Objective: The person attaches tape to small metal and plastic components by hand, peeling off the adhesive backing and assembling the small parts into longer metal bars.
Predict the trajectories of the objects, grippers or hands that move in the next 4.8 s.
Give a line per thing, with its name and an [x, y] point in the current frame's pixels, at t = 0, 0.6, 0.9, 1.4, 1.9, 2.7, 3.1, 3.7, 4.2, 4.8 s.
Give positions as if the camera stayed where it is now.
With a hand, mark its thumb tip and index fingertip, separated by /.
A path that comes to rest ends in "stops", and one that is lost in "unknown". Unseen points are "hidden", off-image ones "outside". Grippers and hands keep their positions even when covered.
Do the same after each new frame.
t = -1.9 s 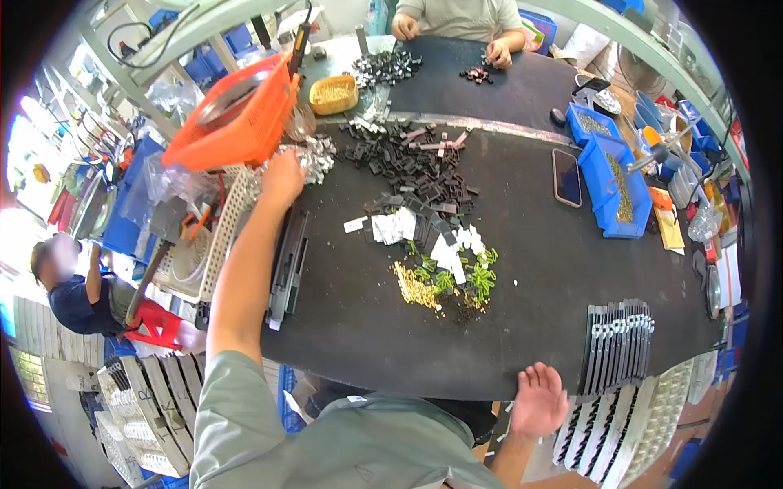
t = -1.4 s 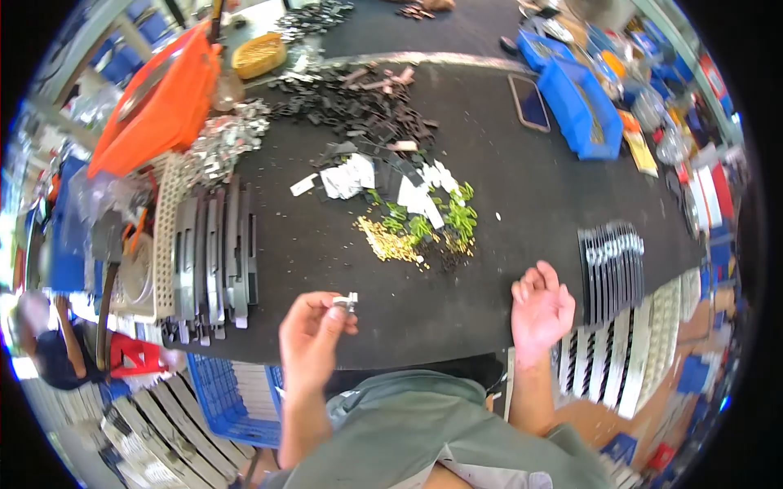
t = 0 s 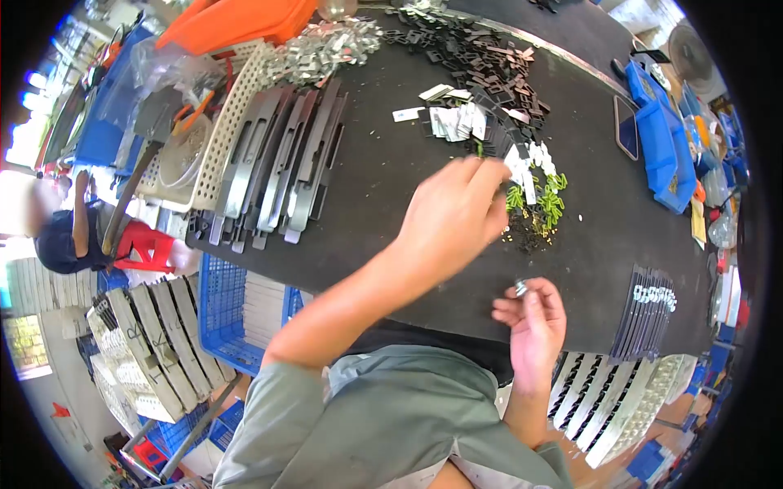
small silver metal bracket: [520, 289] [515, 295] [512, 298] [486, 297] [470, 290] [511, 319] [515, 321] [513, 317] [507, 318] [513, 295]
left hand: [496, 199]/[500, 179] [475, 323]/[494, 306] [473, 263]/[479, 247] [481, 287]/[486, 276] [465, 264]/[462, 262] [465, 269]/[471, 264] [495, 319]/[508, 310] [485, 312]/[489, 308] [496, 312]/[497, 306] [481, 275]/[484, 265]
right hand: [530, 294]/[527, 281] [491, 315]/[487, 296] [513, 309]/[515, 294] [494, 288]/[487, 285] [478, 289]/[474, 286] [514, 327]/[512, 308] [514, 326]/[512, 308] [517, 324]/[513, 307] [501, 328]/[504, 308] [518, 308]/[522, 292]

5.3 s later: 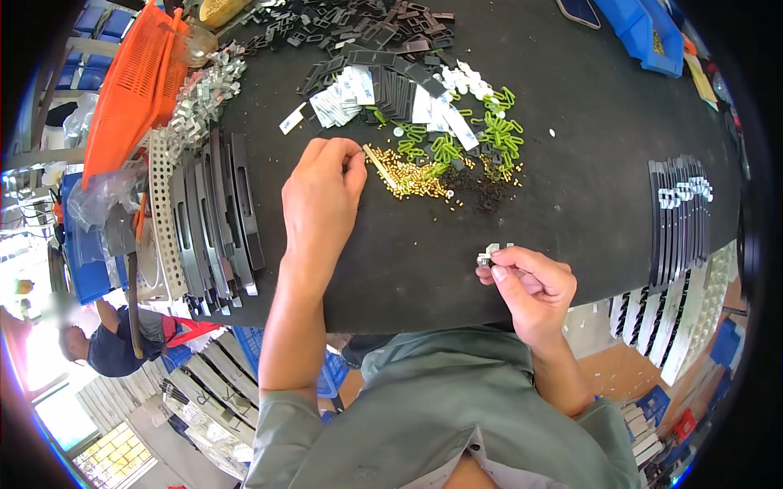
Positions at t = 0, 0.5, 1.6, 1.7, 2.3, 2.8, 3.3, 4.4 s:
small silver metal bracket: [491, 256] [490, 257] [475, 249] [478, 251] [482, 263] [479, 274] [487, 263] [477, 284]
left hand: [359, 158]/[352, 154] [462, 264]/[471, 254] [475, 260]/[460, 255] [465, 258]/[459, 243] [463, 263]/[471, 255] [464, 279]/[474, 258] [465, 272]/[478, 250] outside
right hand: [498, 269]/[495, 253] [485, 276]/[488, 252] [503, 258]/[485, 242] [498, 259]/[482, 238] [472, 269]/[469, 244] [479, 282]/[468, 258] [489, 267]/[481, 245] [477, 285]/[475, 278]

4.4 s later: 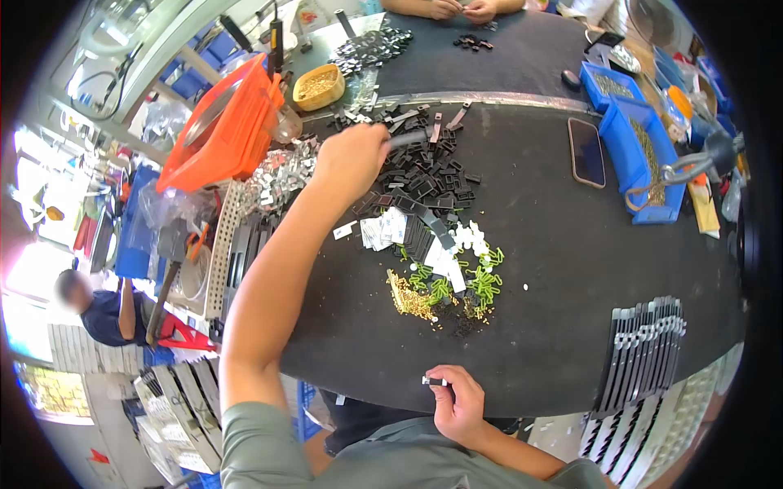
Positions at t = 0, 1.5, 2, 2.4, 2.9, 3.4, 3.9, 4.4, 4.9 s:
small silver metal bracket: [434, 381] [414, 377] [415, 376] [417, 376] [417, 382] [417, 382] [419, 378] [428, 376] [426, 378]
thin flat metal strip: [405, 139] [379, 379] [374, 379] [370, 378] [376, 382] [379, 379] hidden hidden hidden
left hand: [385, 148]/[381, 142] [392, 387]/[391, 375] [397, 386]/[398, 376] [393, 389]/[396, 383] [394, 397]/[394, 379] [397, 395]/[397, 384] [399, 396]/[399, 378] [403, 396]/[400, 374] [406, 396]/[405, 388]
right hand: [434, 383]/[434, 377] [412, 377]/[410, 366] [413, 377]/[410, 366] [415, 379]/[409, 369] [417, 384]/[410, 375] [416, 384]/[411, 376] [418, 382]/[417, 371] stops

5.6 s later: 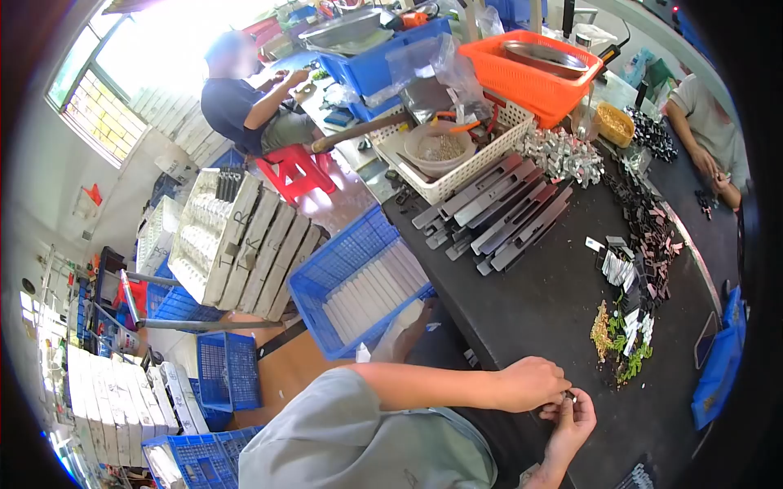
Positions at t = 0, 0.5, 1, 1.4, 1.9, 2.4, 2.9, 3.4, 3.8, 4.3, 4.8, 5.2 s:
small silver metal bracket: [570, 396] [569, 401] [568, 400] [566, 401] [567, 398] [567, 403] [582, 415] [589, 414] stops
thin flat metal strip: hidden hidden hidden hidden hidden hidden [563, 393] [579, 393] stops
left hand: [550, 402]/[554, 391] [552, 403]/[555, 398] [555, 401]/[554, 396] [551, 401]/[557, 391] [554, 397]/[556, 392] [551, 404]/[553, 399] [579, 367]/[588, 347] [627, 221]/[623, 208] [596, 300]/[608, 302] [615, 326]/[619, 323] [553, 334]/[563, 332] [545, 347]/[559, 341]
right hand: [567, 395]/[567, 388] [568, 400]/[569, 394] [566, 399]/[568, 391] [564, 398]/[566, 393] [565, 396]/[566, 392] [565, 400]/[566, 396] [577, 420]/[587, 410] [585, 416]/[594, 411] [593, 417]/[598, 413] stops

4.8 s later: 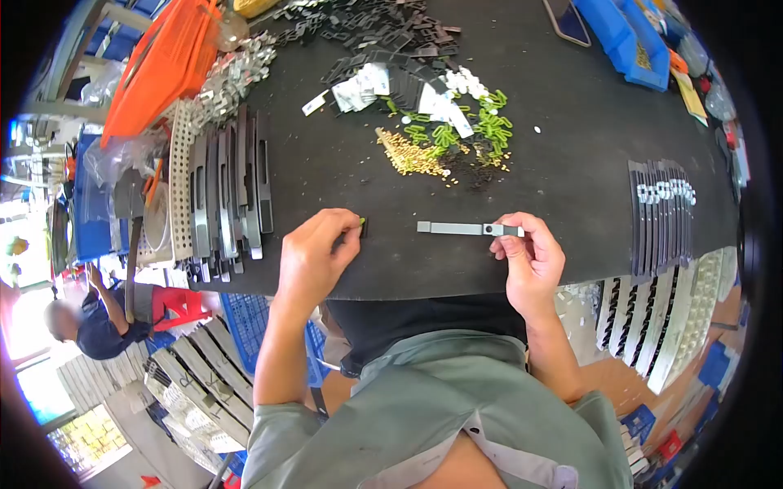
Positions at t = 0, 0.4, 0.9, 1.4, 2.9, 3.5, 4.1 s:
small silver metal bracket: [504, 230] [504, 229] [503, 229] [506, 234] [507, 233] [569, 223] [590, 212]
thin flat metal strip: [456, 229] [457, 228] [458, 228] [459, 239] [456, 238] [527, 213] [553, 196]
small black plastic end piece: [365, 229] [362, 226] [386, 235] [413, 245] [415, 242] [486, 203] [517, 182]
long gray slotted metal bar: hidden hidden hidden hidden [223, 145] [336, 267] [409, 246]
left hand: [352, 230]/[354, 220] [363, 245]/[363, 229] [413, 255]/[416, 221] [426, 255]/[424, 229] [245, 153]/[235, 154] [322, 258]/[313, 243] [398, 202]/[398, 191]

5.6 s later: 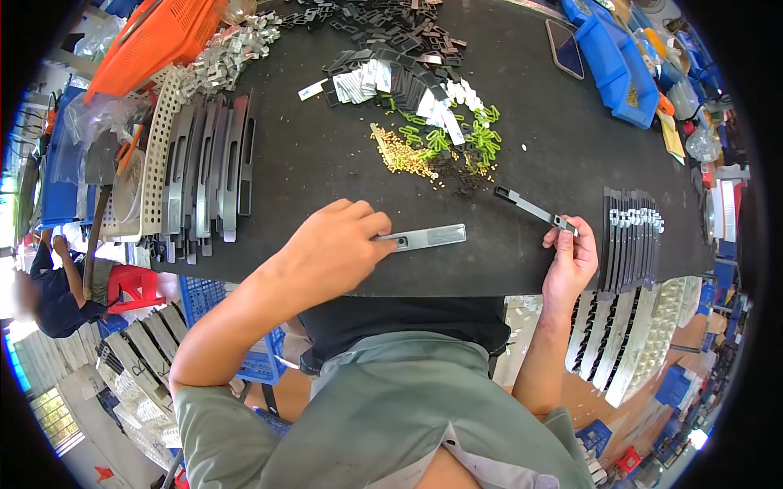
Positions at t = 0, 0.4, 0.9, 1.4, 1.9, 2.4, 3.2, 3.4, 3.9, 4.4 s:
small silver metal bracket: hidden [550, 235] [493, 246] hidden hidden hidden hidden hidden hidden hidden
thin flat metal strip: hidden [511, 227] [467, 248] hidden hidden hidden hidden hidden hidden hidden
long gray slotted metal bar: [389, 243] [382, 225] [363, 251] [422, 270] [428, 288] [470, 314] [396, 263] [402, 257] stops
white-backed adhesive tape strip: [312, 89] [312, 89] [312, 89] [312, 89] [312, 89] [312, 89] [312, 89] [312, 89] [359, 152] [429, 255]
left hand: [376, 255]/[389, 247] [365, 241]/[365, 233] [360, 264]/[357, 252] [406, 283]/[459, 262] [415, 285]/[413, 278] [448, 344]/[480, 302] [378, 276]/[372, 267] [320, 124]/[316, 117] [303, 112]/[296, 113] [414, 285]/[402, 269]

